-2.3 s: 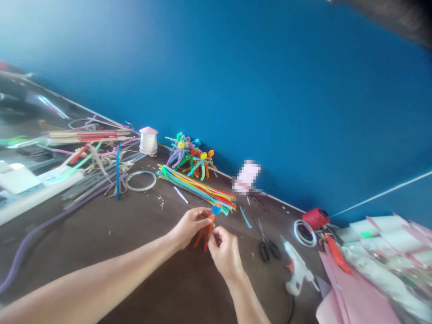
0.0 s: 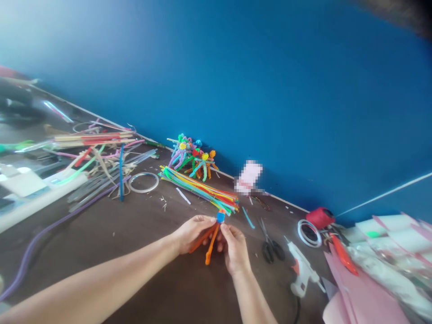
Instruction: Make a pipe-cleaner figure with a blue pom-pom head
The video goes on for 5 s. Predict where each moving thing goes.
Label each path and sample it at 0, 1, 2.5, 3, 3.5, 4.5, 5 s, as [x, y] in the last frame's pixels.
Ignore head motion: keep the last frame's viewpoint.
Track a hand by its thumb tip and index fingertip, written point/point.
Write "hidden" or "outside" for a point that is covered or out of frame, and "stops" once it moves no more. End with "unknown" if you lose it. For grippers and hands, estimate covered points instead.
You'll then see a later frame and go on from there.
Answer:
orange pipe-cleaner figure with blue pom-pom head: [215, 231] [213, 228] [212, 230] [209, 218] [201, 215] [205, 216] [201, 214]
left hand: [218, 219]/[221, 232] [218, 223]/[219, 223] [218, 220]/[217, 224] [214, 213]/[215, 215] [204, 206]/[204, 206] [220, 225]/[220, 226] [216, 217]/[216, 217]
right hand: [223, 224]/[220, 236] [215, 232]/[220, 233] [209, 242]/[204, 244] [211, 234]/[208, 244] [214, 228]/[211, 239] [224, 231]/[220, 242] [246, 229]/[245, 223]

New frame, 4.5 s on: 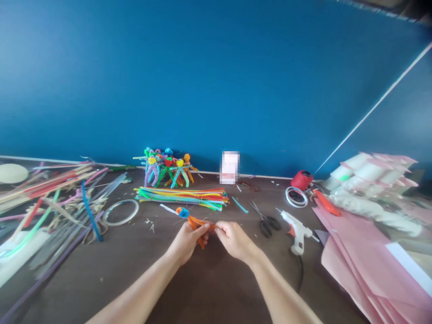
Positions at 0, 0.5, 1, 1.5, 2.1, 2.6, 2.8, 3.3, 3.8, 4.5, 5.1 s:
black-handled scissors: [265, 221] [265, 221] [266, 222] [221, 255] [215, 244] [215, 244] [215, 244] [217, 247] [217, 256] [215, 246] [224, 250]
left hand: [211, 224]/[213, 225] [205, 218]/[206, 217] [203, 217]/[204, 217] [204, 218]/[202, 220] [211, 224]/[208, 228] [212, 225]/[208, 229] [213, 226]/[209, 231] [214, 229]/[210, 233] [203, 219]/[201, 220] [213, 227]/[208, 230] [212, 226]/[207, 228]
right hand: [217, 228]/[216, 239] [236, 218]/[235, 212] [273, 232]/[273, 233] [226, 261]/[214, 281] [218, 240]/[209, 259] [216, 241]/[210, 260] [216, 242]/[209, 262] [219, 245]/[211, 268] [217, 257]/[203, 281] [216, 246]/[209, 265] [224, 249]/[218, 266]

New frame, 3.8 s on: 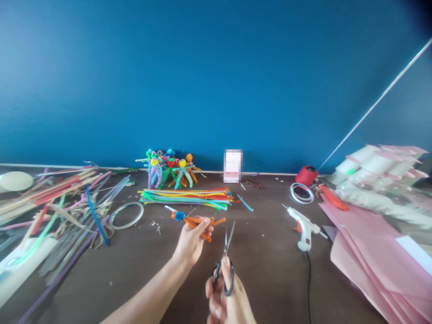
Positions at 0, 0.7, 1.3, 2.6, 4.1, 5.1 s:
orange pipe-cleaner figure with blue pom-pom head: [194, 222] [201, 225] [201, 224] [214, 219] [219, 232] [215, 233]
black-handled scissors: [225, 257] [223, 247] [233, 251] [264, 218] stops
left hand: [209, 220]/[207, 221] [219, 228]/[215, 230] [218, 226]/[214, 229] [216, 225]/[220, 217] [216, 226]/[216, 233] [216, 223]/[215, 229]
right hand: [226, 258]/[213, 282] [224, 247]/[217, 266] [233, 249]/[227, 266] [219, 223]/[220, 230] [219, 230]/[222, 236] [215, 238]/[217, 236]

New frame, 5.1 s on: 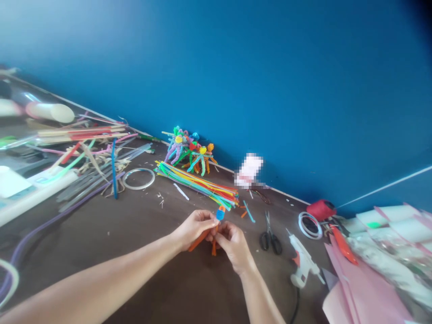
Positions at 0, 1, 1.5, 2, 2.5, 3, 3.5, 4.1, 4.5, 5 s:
orange pipe-cleaner figure with blue pom-pom head: [215, 229] [216, 238] [216, 225] [211, 222] [214, 217] [211, 209] [209, 211] [205, 209] stops
left hand: [220, 219]/[216, 225] [226, 225]/[218, 233] [220, 216]/[216, 223] [217, 213]/[212, 221] [211, 209]/[216, 212] [213, 210]/[214, 210] [214, 211]/[214, 215] [213, 210]/[213, 215] [212, 208]/[210, 211] [219, 221]/[215, 219]
right hand: [214, 233]/[215, 232] [221, 225]/[222, 221] [216, 227]/[213, 230] [213, 229]/[211, 237] [222, 224]/[216, 233] [217, 228]/[210, 237] [209, 234]/[206, 241] [216, 227]/[217, 227] [219, 229]/[220, 216] [222, 228]/[218, 226]

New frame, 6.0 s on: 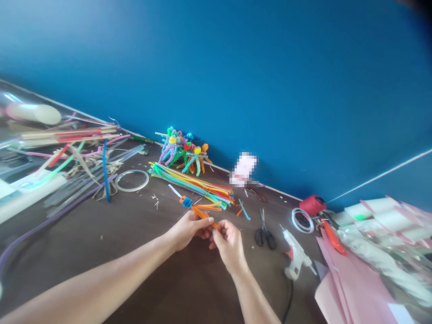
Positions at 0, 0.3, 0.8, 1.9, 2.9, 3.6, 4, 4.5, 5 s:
black-handled scissors: [264, 230] [264, 230] [264, 230] [264, 230] [264, 230] [264, 230] [264, 230] [264, 231] [255, 244]
left hand: [215, 219]/[212, 226] [214, 220]/[212, 227] [216, 224]/[212, 232] [217, 221]/[212, 225] [217, 222]/[216, 223] [215, 220]/[213, 222] [216, 220]/[214, 222] [212, 213]/[211, 216] [213, 215]/[210, 216]
right hand: [214, 228]/[215, 231] [214, 228]/[215, 228] [213, 232]/[218, 235] [218, 226]/[219, 236] [221, 216]/[218, 217] [215, 229]/[215, 220] [216, 229]/[209, 234] [264, 239]/[269, 237] [252, 253]/[250, 252]

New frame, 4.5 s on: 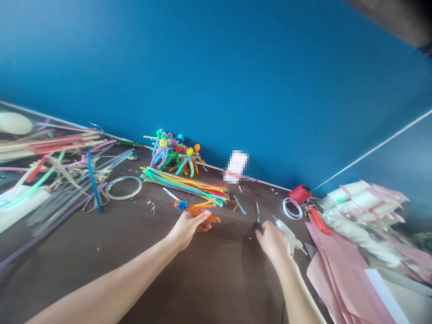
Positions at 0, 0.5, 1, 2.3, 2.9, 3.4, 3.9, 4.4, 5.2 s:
orange pipe-cleaner figure with blue pom-pom head: [195, 211] [196, 210] [196, 211] [197, 215] [195, 213] [199, 214] [200, 214] [205, 220] [208, 216]
black-handled scissors: [259, 222] [252, 235] [220, 252] [217, 240] [247, 236] [271, 231] [270, 227] stops
left hand: [210, 211]/[209, 214] [211, 213]/[208, 215] [212, 215]/[209, 214] [214, 221]/[211, 223] [211, 216]/[208, 218] [214, 225]/[211, 223] [209, 229]/[210, 222] [202, 241]/[209, 239] [209, 206]/[215, 215]
right hand: [260, 230]/[264, 227] [250, 244]/[248, 244] [221, 255]/[216, 267] [219, 238]/[212, 255] [240, 235]/[240, 244] [265, 238]/[275, 236] [248, 236]/[244, 230] [216, 218]/[211, 224] [214, 222]/[213, 227]

